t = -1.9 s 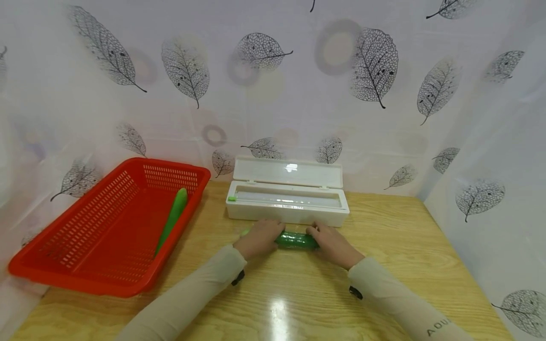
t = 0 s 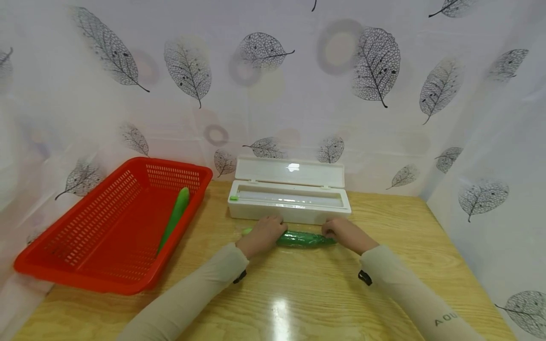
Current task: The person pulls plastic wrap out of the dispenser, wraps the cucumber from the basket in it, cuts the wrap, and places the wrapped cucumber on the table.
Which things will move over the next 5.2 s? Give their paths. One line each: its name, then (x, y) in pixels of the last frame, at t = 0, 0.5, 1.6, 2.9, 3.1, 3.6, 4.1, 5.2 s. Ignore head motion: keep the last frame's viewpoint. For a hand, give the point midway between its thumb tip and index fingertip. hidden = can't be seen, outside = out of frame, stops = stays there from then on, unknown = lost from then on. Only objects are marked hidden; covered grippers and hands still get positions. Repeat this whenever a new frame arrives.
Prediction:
dark green cucumber: (288, 239) (289, 239) (288, 237) (288, 235) (288, 235) (288, 233) (288, 230) (288, 228)
left hand: (281, 235) (280, 236) (250, 225) (250, 225) (251, 227) (260, 228) stops

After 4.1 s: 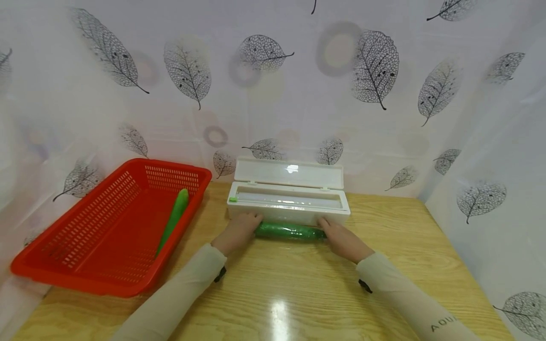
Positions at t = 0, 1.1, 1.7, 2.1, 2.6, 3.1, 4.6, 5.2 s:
left hand: (258, 228) (255, 228) (258, 227) (255, 225) (249, 230) (249, 235) (237, 201) (239, 200)
right hand: (320, 232) (319, 233) (319, 231) (320, 231) (321, 231) (319, 233) (283, 214) (235, 200)

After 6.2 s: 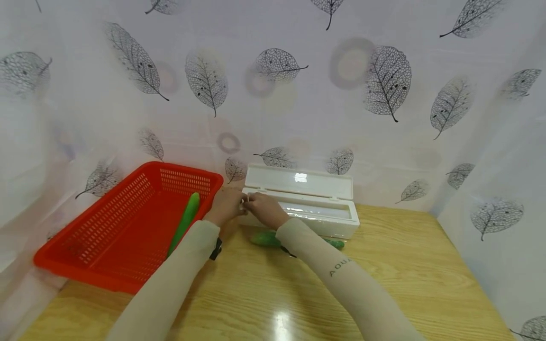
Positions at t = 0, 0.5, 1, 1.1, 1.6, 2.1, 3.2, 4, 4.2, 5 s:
right hand: (243, 207) (257, 210) (259, 209) (260, 209) (261, 209) (268, 209) (291, 214) (321, 217) (326, 218) (344, 220)

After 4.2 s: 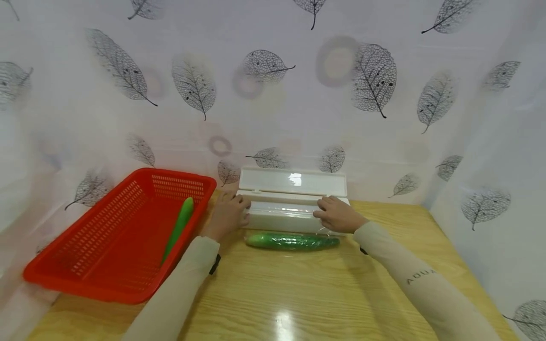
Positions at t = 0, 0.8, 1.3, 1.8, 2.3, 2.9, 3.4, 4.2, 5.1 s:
dark green cucumber: (291, 242) (291, 242) (291, 242) (291, 242) (291, 242) (290, 241) (291, 242) (291, 256) (290, 260)
clear plastic wrap sheet: (291, 231) (291, 231) (291, 231) (291, 231) (291, 231) (289, 235) (290, 235) (292, 248) (291, 254)
left hand: (248, 211) (247, 211) (247, 210) (247, 210) (246, 207) (271, 236) (274, 238) (272, 255) (271, 260)
right hand: (320, 216) (338, 217) (337, 218) (342, 217) (341, 216) (307, 245) (304, 246) (306, 259) (307, 263)

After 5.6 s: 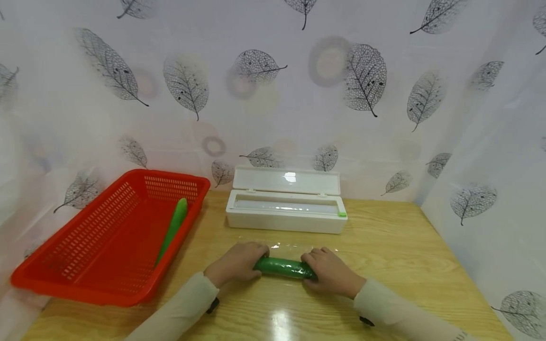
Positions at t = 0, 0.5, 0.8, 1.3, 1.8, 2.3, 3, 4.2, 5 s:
dark green cucumber: (285, 268) (284, 268) (285, 266) (285, 263) (284, 259) (283, 256) (284, 251) (284, 242) (285, 255)
clear plastic wrap sheet: (285, 260) (284, 260) (285, 259) (285, 258) (284, 256) (283, 254) (284, 250) (284, 242) (285, 255)
left hand: (263, 267) (264, 269) (264, 267) (261, 263) (261, 261) (262, 254) (258, 251) (253, 238) (251, 256)
right hand: (303, 274) (303, 271) (303, 268) (305, 266) (304, 261) (305, 257) (307, 254) (316, 242) (319, 255)

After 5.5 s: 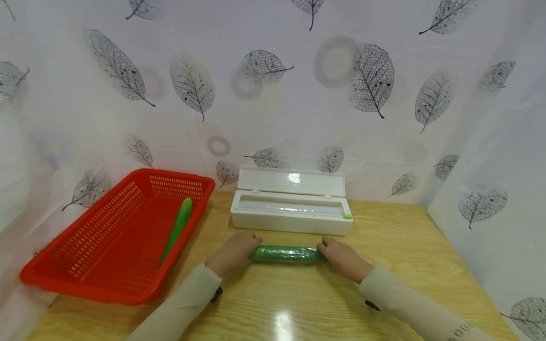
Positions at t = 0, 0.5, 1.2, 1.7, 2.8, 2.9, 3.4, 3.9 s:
dark green cucumber: (288, 254) (289, 250) (288, 246) stops
clear plastic wrap sheet: (288, 254) (289, 250) (288, 246) stops
left hand: (254, 253) (256, 248) (255, 242) (252, 249) (256, 237) (257, 235) (256, 232) (254, 238)

